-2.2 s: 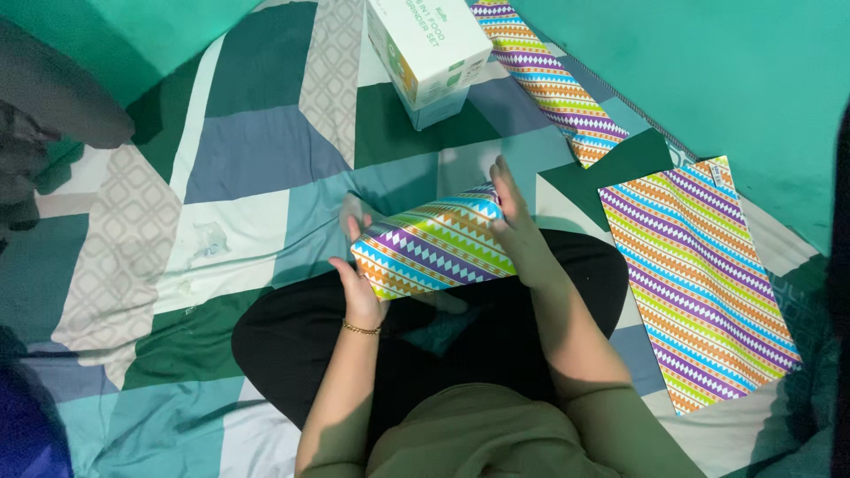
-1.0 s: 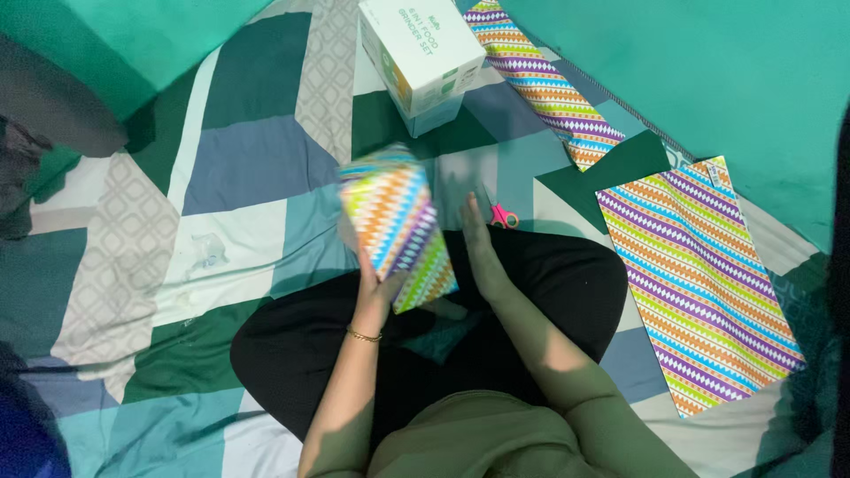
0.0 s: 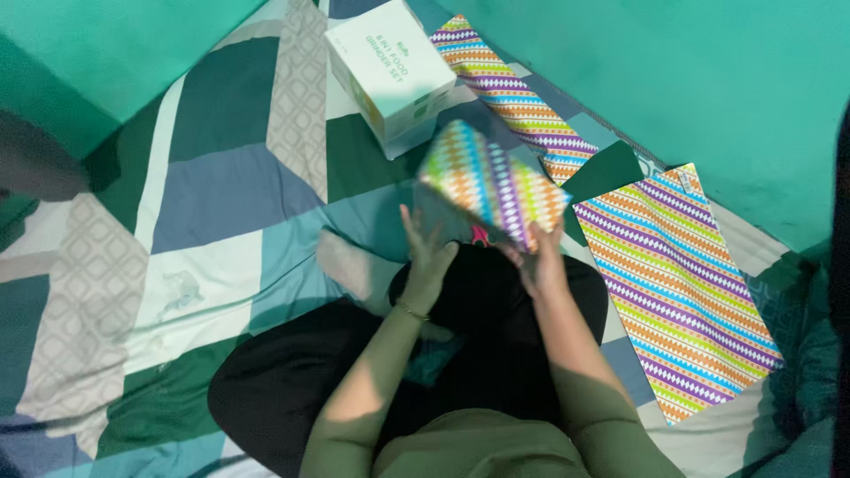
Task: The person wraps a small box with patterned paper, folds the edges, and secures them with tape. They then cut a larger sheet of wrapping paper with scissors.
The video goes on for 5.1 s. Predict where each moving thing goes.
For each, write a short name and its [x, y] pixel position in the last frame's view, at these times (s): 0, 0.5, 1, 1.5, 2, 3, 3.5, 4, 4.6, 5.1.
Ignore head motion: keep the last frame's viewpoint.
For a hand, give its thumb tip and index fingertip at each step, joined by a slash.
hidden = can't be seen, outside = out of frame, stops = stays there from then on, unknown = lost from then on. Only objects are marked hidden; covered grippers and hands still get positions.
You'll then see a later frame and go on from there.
small box wrapped in patterned paper: [493, 185] [511, 108] [501, 99] [491, 94] stops
patterned wrapping paper sheet: [677, 289] [677, 289] [677, 289] [677, 289] [684, 286] [679, 169] [385, 142] [342, 198] [358, 236] [376, 179]
left hand: [453, 247]/[402, 208] [390, 238]/[344, 215] [391, 236]/[347, 213] [376, 226]/[370, 211] [380, 227]/[377, 212] [434, 256]/[413, 205] [323, 258]/[326, 244] [333, 263]/[326, 256] [333, 258]/[332, 251] [297, 276]/[276, 257]
right hand: [535, 223]/[548, 203] [528, 142]/[547, 146] [518, 134]/[528, 133] [593, 199]/[614, 180] [609, 286]/[629, 271] [822, 272]/[841, 248] [538, 120]/[532, 106] [367, 260]/[377, 206] [365, 279]/[370, 239] [433, 220]/[423, 194]

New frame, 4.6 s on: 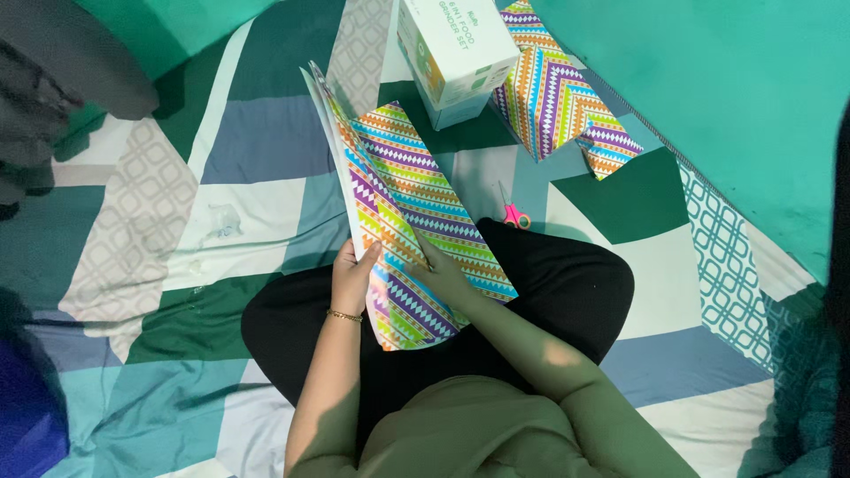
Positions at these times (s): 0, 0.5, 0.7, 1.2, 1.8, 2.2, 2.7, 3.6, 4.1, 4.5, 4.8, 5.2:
patterned wrapping paper sheet: [405, 226] [436, 171] [493, 185] [528, 213] [510, 199] [429, 237] [418, 225] [414, 233] [406, 233] [401, 234] [368, 202] [369, 193]
patterned wrapping paper sheet: hidden [374, 251] [382, 243] [330, 255] [346, 238] [171, 267] [158, 393] [725, 184] [761, 312] [729, 298] [722, 279] [722, 279]
left hand: [377, 245]/[376, 237] [342, 257]/[322, 235] [323, 264]/[291, 241] [254, 288]/[239, 263] [297, 256]/[273, 224] [112, 338]/[77, 325] [183, 399]/[94, 345] [384, 240]/[351, 178] [348, 232]/[311, 204] [340, 238]/[308, 200] [312, 220]/[270, 192] [324, 212]/[285, 184]
right hand: [407, 268]/[415, 230] [488, 219]/[479, 192] [593, 201]/[594, 167] [711, 228]/[722, 195] [671, 235]/[684, 193] [522, 284]/[512, 251] [412, 281]/[409, 241] [780, 254]/[828, 210] [711, 335]/[721, 322] [731, 313]/[772, 324] [608, 185]/[639, 169] [501, 102]/[483, 121]

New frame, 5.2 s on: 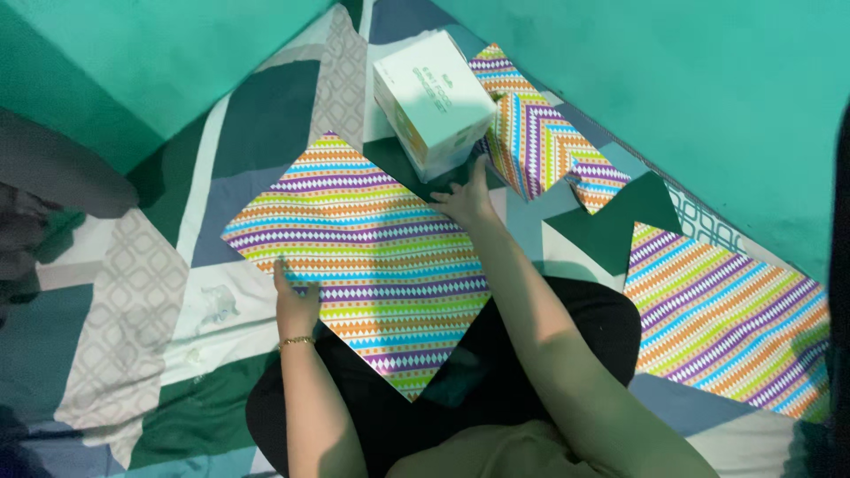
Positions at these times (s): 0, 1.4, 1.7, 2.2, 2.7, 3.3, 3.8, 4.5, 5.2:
patterned wrapping paper sheet: [361, 259] [363, 262] [362, 261] [345, 227] [337, 184] [332, 192] [324, 206] [336, 216] [337, 241]
pink-handled scissors: hidden hidden hidden [501, 250] [498, 238] [500, 241] [499, 236] [455, 279] [430, 312]
left hand: [317, 285]/[275, 261] [317, 284]/[271, 263] [314, 279]/[255, 275] [378, 295]/[349, 264] [386, 292]/[381, 269] [389, 281]/[388, 260] [419, 264]/[420, 254] [378, 271]/[367, 255] [363, 289]/[355, 278]
right hand: [484, 158]/[467, 173] [440, 192]/[447, 176] [463, 260]/[468, 248] [492, 228]/[498, 225] [505, 233]/[517, 220] [499, 251]/[506, 228] [489, 241]/[490, 236] [438, 298]/[449, 269] [401, 343]/[416, 298]

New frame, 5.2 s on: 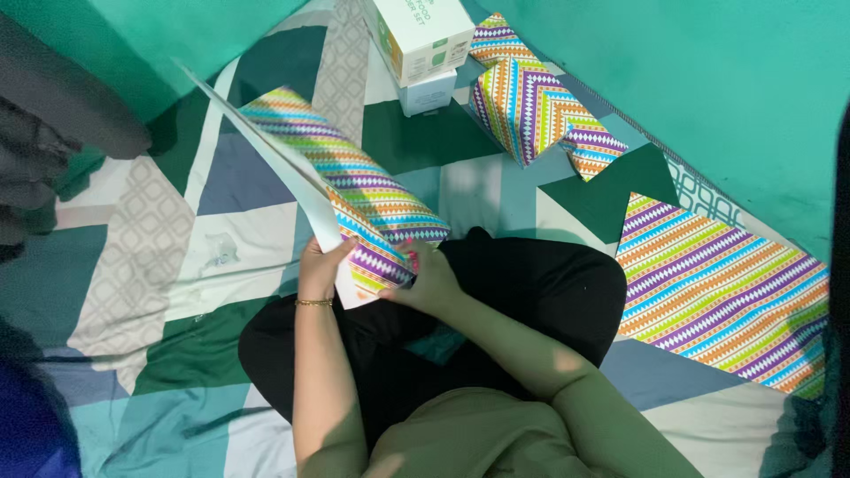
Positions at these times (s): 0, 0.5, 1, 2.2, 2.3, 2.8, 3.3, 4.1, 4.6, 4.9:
patterned wrapping paper sheet: [332, 193] [293, 179] [398, 179] [450, 181] [450, 180] [438, 182] [319, 261] [329, 246] stops
pink-handled scissors: [410, 256] [421, 252] [630, 190] [651, 250] [655, 251] [648, 236] [548, 224] [549, 197] [479, 323] [466, 335]
left hand: [355, 243]/[348, 233] [396, 258]/[391, 239] [286, 251]/[271, 228] [429, 294]/[441, 313] [434, 302]/[440, 329] [394, 302]/[405, 306] [357, 354]/[358, 334] [427, 309]/[435, 308] [423, 309]/[426, 303] [425, 304]/[429, 304]
right hand: [385, 293]/[403, 252] [395, 274]/[414, 247] [592, 174]/[611, 180] [613, 238]/[634, 240] [616, 238]/[639, 239] [614, 221]/[633, 225] [520, 225]/[536, 220] [531, 207]/[539, 192] [480, 350]/[474, 331] [465, 351]/[465, 346]

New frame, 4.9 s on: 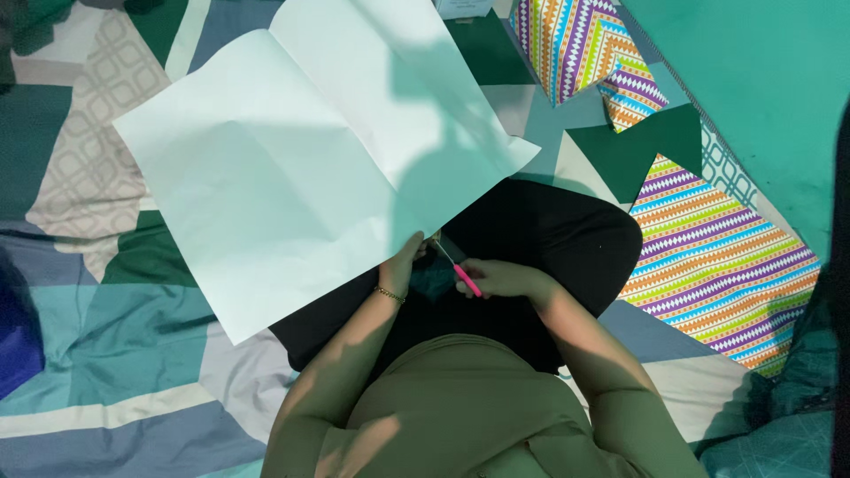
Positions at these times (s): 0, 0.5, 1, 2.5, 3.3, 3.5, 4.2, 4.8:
pink-handled scissors: [460, 271] [450, 257] [448, 257] [446, 258] [443, 259] [444, 259] [445, 259] [438, 251]
right hand: [458, 287]/[456, 281] [449, 269]/[448, 271] [447, 267]/[443, 270] [444, 272]/[442, 271] [443, 275]/[441, 273] [445, 274]/[443, 273] [445, 269]/[441, 272] [436, 259]/[431, 261]

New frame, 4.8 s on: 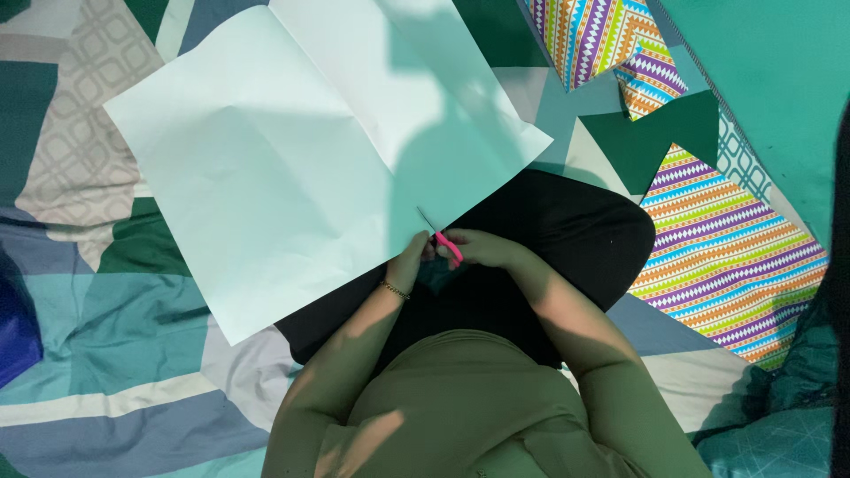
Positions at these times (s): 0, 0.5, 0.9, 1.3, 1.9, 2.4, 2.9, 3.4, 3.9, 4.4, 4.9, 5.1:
pink-handled scissors: [441, 238] [442, 237] [462, 259] [453, 227] [438, 222] [435, 222] [434, 221] [432, 218] [432, 216] [429, 212] stops
left hand: [425, 229]/[429, 232] [424, 230]/[431, 239] [424, 229]/[430, 236] [426, 232]/[431, 239] [428, 233]/[437, 243] [425, 231]/[434, 242] [424, 231]/[433, 243] [427, 231]/[441, 240] [428, 231]/[436, 244] [429, 233]/[436, 246] stops
right hand: [439, 246]/[433, 247] [442, 250]/[435, 248] [461, 269]/[463, 277] [455, 239]/[459, 250] [434, 226]/[442, 244] [434, 233]/[439, 245] [432, 234]/[436, 242] [431, 231]/[435, 241] [430, 229]/[437, 238] [429, 224]/[432, 232] stops

